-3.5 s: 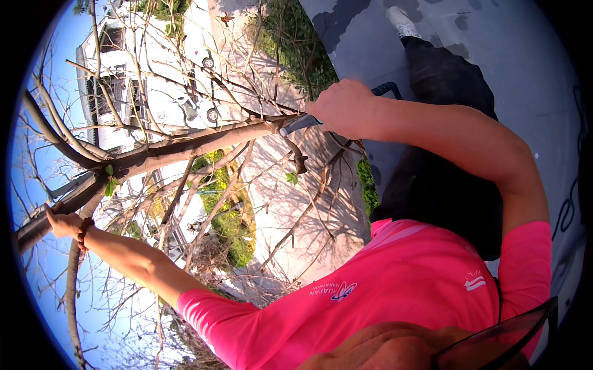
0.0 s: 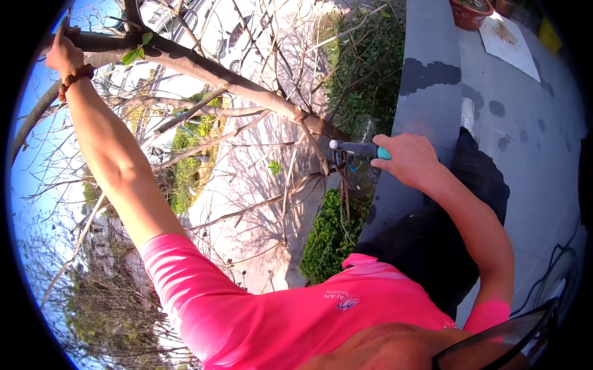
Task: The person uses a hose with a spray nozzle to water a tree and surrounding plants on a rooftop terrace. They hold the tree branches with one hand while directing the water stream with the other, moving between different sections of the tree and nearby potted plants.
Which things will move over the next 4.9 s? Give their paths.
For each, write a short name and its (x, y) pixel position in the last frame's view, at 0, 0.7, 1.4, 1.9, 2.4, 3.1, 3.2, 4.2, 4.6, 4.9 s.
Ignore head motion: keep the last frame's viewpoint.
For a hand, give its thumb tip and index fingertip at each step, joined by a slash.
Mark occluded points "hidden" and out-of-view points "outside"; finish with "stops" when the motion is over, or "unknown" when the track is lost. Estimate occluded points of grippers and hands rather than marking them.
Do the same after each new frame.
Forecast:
black hose spray nozzle with teal collar: (357, 149) (364, 142) (369, 153) (376, 162) (532, 104) (552, 118) (551, 118) (546, 116) (540, 113) (545, 120)
right hand: (377, 158)/(382, 142) (380, 160)/(389, 138) (381, 175)/(392, 158) (390, 182)/(401, 161) (525, 143)/(536, 140) (539, 143)/(545, 146) (538, 143)/(544, 146) (537, 143)/(541, 144) stops

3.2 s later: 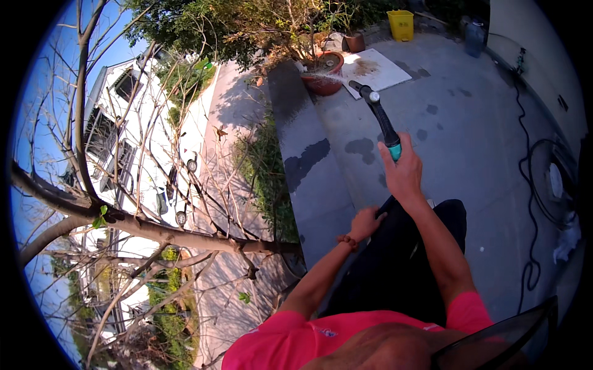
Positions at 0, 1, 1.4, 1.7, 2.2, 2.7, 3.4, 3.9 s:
black hose spray nozzle with teal collar: (381, 115) (395, 112) (388, 115) (399, 113) (414, 112) (414, 111) (413, 112) (391, 117)
left hand: (386, 212)/(379, 212) (394, 139)/(407, 135) (401, 142)/(410, 141) (402, 141)/(412, 140) (411, 142)/(418, 141) stops
right hand: (382, 144)/(394, 138) (400, 139)/(407, 134) (395, 142)/(403, 137) (400, 141)/(407, 138) (406, 139)/(416, 137) (407, 139)/(416, 135) (406, 140)/(416, 136) (397, 143)/(405, 138)

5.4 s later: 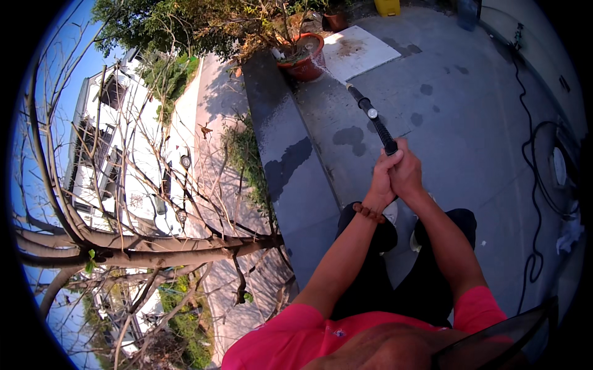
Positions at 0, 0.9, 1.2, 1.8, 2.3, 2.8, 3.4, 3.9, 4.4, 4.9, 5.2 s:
black hose spray nozzle with teal collar: (375, 119) (389, 110) (386, 111) (385, 114) (406, 107) (407, 105) (422, 101) (467, 100) (481, 105) (487, 106) (493, 108)
left hand: (407, 152)/(411, 143) (402, 153)/(408, 140) (396, 149)/(406, 139) (392, 147)/(407, 142) (391, 148)/(409, 144) (391, 147)/(412, 146) (395, 149)/(412, 150) (413, 159)/(420, 158) (420, 163)/(423, 163) (425, 172)/(423, 168) (426, 177)/(424, 171)
right hand: (384, 151)/(393, 145) (391, 143)/(403, 134) (393, 143)/(405, 134) (394, 142)/(405, 137) (396, 140)/(407, 135) (406, 136)/(417, 130) (415, 132)/(426, 128) (443, 124)/(454, 125) (455, 127)/(466, 130) (459, 127)/(470, 130) (462, 126)/(473, 131)

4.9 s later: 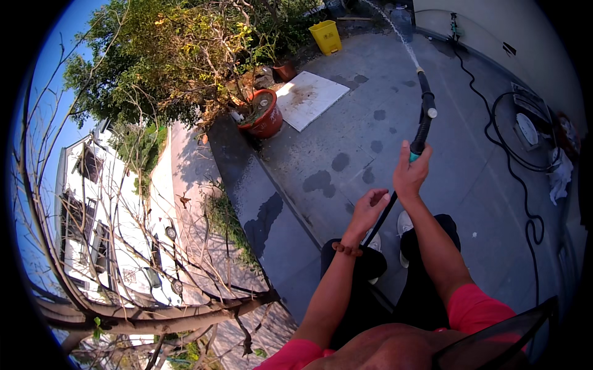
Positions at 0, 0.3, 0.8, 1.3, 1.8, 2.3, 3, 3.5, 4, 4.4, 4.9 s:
black hose spray nozzle with teal collar: (427, 114) (433, 113) (406, 117) (420, 114) (381, 127) (368, 133) (341, 160) (337, 162) (340, 164) (338, 165) (327, 182)
left hand: (388, 195)/(387, 191) (390, 198)/(388, 193) (385, 194)/(386, 191) (386, 194)/(387, 193) (381, 195)/(383, 193) (372, 192)/(374, 184) (361, 186)/(361, 178) (354, 190)/(358, 180) (359, 189)/(362, 182) (357, 192)/(361, 183) (343, 188)/(349, 185)
right hand: (405, 143)/(418, 141) (409, 142)/(421, 141) (393, 148)/(404, 145) (402, 144)/(414, 142) (377, 161)/(386, 156) (368, 167)/(378, 161) (357, 193)/(363, 179) (351, 199)/(355, 180) (351, 195)/(357, 178) (351, 203)/(350, 192) (349, 209)/(350, 194)

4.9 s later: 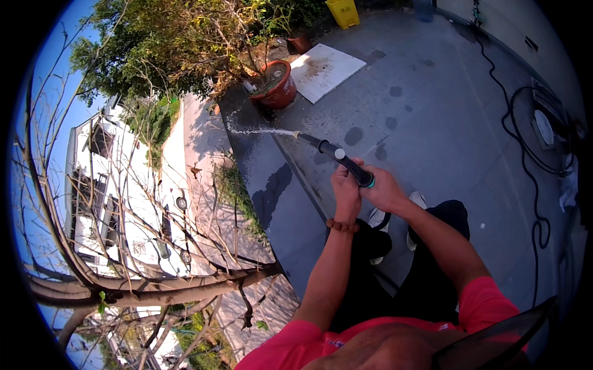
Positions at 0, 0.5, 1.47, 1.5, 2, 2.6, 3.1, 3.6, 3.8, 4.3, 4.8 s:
black hose spray nozzle with teal collar: (338, 155) (349, 143) (343, 150) (342, 152) (362, 136) (352, 139) (363, 130) (379, 120) (350, 138) (372, 121) (344, 138)
left hand: (354, 163)/(360, 160) (356, 160)/(367, 161) (355, 160)/(377, 158) (355, 160)/(377, 158) (362, 161)/(378, 159) (360, 160)/(376, 155) (361, 158)/(378, 153) (362, 157)/(379, 153) (356, 159)/(374, 153) (360, 156)/(377, 150) (373, 161)/(370, 156)
right hand: (358, 185)/(361, 170) (366, 171)/(373, 164) (363, 175)/(367, 165) (364, 174)/(367, 164) (361, 167)/(368, 162) (362, 168)/(368, 162) (364, 162)/(371, 157) (367, 161)/(372, 156) (360, 165)/(367, 159) (369, 158)/(374, 154) (363, 166)/(367, 158)

